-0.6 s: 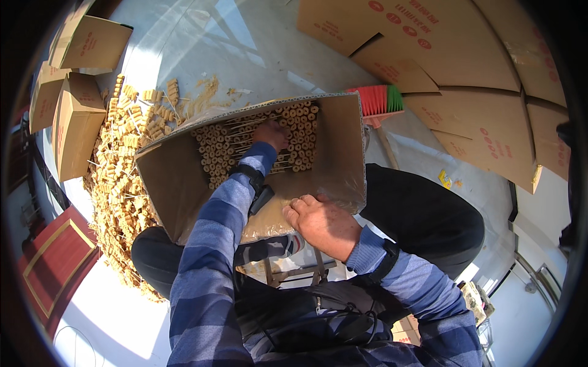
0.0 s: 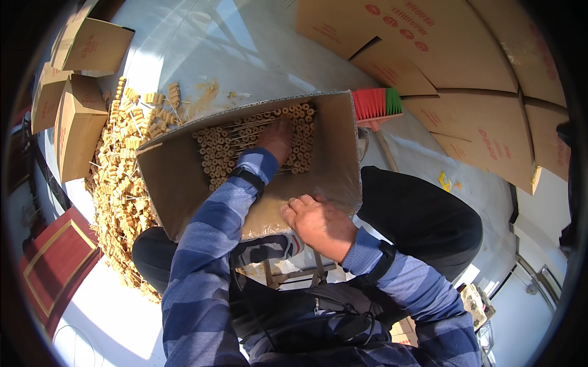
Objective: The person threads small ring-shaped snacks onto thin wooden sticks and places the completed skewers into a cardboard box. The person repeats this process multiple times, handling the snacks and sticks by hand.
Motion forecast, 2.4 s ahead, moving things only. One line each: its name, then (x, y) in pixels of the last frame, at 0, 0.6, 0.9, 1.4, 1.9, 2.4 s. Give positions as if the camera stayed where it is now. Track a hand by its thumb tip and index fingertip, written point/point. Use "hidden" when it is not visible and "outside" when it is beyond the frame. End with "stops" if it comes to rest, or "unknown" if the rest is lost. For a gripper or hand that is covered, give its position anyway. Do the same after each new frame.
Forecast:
open cardboard box with plastic liner: (251, 163) (249, 165) (251, 157) (195, 216) (175, 230) (177, 221)
skewer of ring-shaped snacks: hidden hidden hidden (197, 269) (210, 249) (206, 256)
left hand: (283, 141)/(290, 122) (278, 127)/(280, 111) (267, 138)/(259, 117) (158, 276)/(159, 272) (221, 228)/(218, 230) (221, 247)/(219, 248)
right hand: (301, 225)/(289, 208) (303, 220)/(290, 204) (311, 207)/(295, 192) (251, 259)/(242, 245) (230, 282)/(222, 271) (225, 270)/(218, 259)

